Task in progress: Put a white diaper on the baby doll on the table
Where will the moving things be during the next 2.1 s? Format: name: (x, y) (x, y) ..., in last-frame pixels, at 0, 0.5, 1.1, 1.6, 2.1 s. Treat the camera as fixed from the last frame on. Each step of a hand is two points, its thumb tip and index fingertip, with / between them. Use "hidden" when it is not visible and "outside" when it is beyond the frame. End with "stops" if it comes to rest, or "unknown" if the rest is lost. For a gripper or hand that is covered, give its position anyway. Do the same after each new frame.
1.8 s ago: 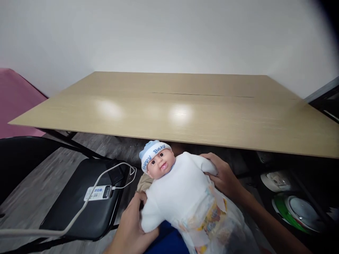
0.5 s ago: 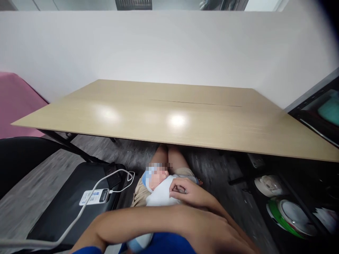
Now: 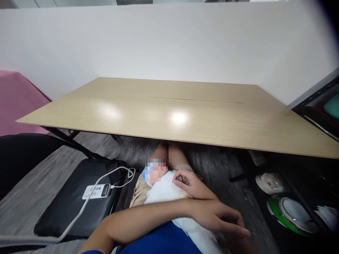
baby doll in white outfit: (169, 194) (171, 186) stops
white diaper: (196, 231) (196, 231) (198, 212) (196, 212) (193, 208)
left hand: outside/(239, 237) (222, 211)/(222, 208) (194, 201)/(194, 198) (191, 200)/(190, 198) (178, 211)/(175, 203)

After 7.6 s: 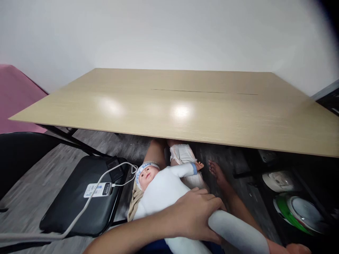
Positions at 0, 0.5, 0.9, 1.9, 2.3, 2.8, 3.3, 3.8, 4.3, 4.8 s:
baby doll in white outfit: (169, 198) (170, 198) (167, 199) (204, 161) (196, 140) (195, 126) (193, 115) (190, 105) (188, 94) (187, 86)
left hand: (226, 242)/(224, 215) outside/(228, 231) outside/(236, 246) (171, 145)/(171, 125) (163, 132)/(162, 120) (161, 120)/(154, 117) (161, 112)/(154, 109) (161, 104)/(158, 96) (163, 93)/(159, 87) (164, 89)/(161, 82)

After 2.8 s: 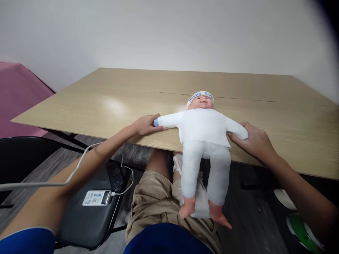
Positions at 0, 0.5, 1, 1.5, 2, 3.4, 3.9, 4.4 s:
baby doll in white outfit: (204, 138) (202, 124) (199, 111) (197, 98) (196, 89) stops
white diaper: (199, 194) (199, 194) (199, 194) (199, 194) (199, 194) (199, 194) (199, 194) (191, 182)
left hand: (166, 129)/(159, 124) (167, 119)/(159, 115) (167, 109)/(164, 100) (170, 97)/(165, 90) (171, 92)/(167, 84) (165, 86)/(162, 89) (176, 192)/(177, 194) (188, 177)/(183, 180)
right hand: (230, 133)/(235, 130) (225, 123)/(229, 118) (224, 112)/(228, 104) (222, 101)/(226, 96) (218, 93)/(224, 86) (219, 96)/(226, 86) (214, 188)/(213, 177) (200, 182)/(200, 181)

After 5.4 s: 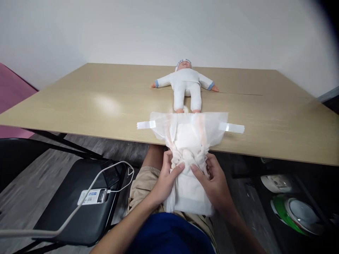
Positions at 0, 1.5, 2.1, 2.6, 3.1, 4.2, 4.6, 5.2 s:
baby doll in white outfit: (186, 83) (186, 83) (186, 83) (186, 83) (185, 82) (185, 70) (184, 69) (184, 74)
white diaper: (189, 157) (189, 163) (185, 146) (185, 146) (184, 145) (182, 115) (181, 106) (182, 104)
left hand: (184, 161)/(178, 155) (187, 160)/(179, 155) (175, 141)/(173, 141) (173, 114)/(193, 107) (189, 114)/(194, 114) (198, 62)/(199, 57) (199, 63)/(200, 58) (183, 98)/(186, 87)
right hand: (191, 165)/(195, 158) (177, 137)/(181, 126) (176, 137)/(180, 123) stops

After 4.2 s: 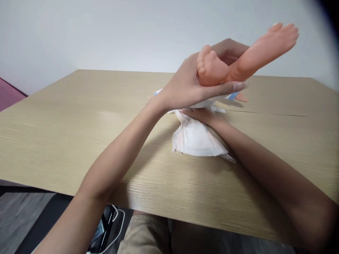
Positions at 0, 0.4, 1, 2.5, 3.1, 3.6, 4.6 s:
baby doll in white outfit: (207, 88) (209, 87) (213, 99) (205, 108) (205, 114) stops
white diaper: (196, 150) (194, 134) (201, 143) (201, 143) (200, 140) (202, 132) (197, 120)
left hand: (254, 84)/(246, 70) (260, 88)/(251, 73) (205, 140)/(211, 119) (170, 141)/(187, 140) (182, 152)/(187, 134) (187, 125)/(185, 127) (187, 101)/(180, 108)

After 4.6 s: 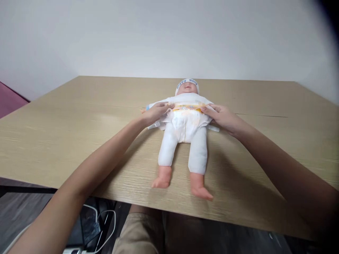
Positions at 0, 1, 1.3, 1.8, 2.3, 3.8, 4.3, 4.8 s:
left hand: (177, 105)/(172, 111) (205, 121)/(202, 110) (205, 122)/(202, 109) (197, 119)/(200, 97) (162, 123)/(161, 116) (159, 114)/(154, 120) (171, 102)/(168, 108) (183, 101)/(178, 110)
right hand: (198, 106)/(198, 112) (212, 125)/(219, 131) (208, 110)/(215, 117) (200, 121)/(198, 112) (203, 126)/(196, 111) unknown

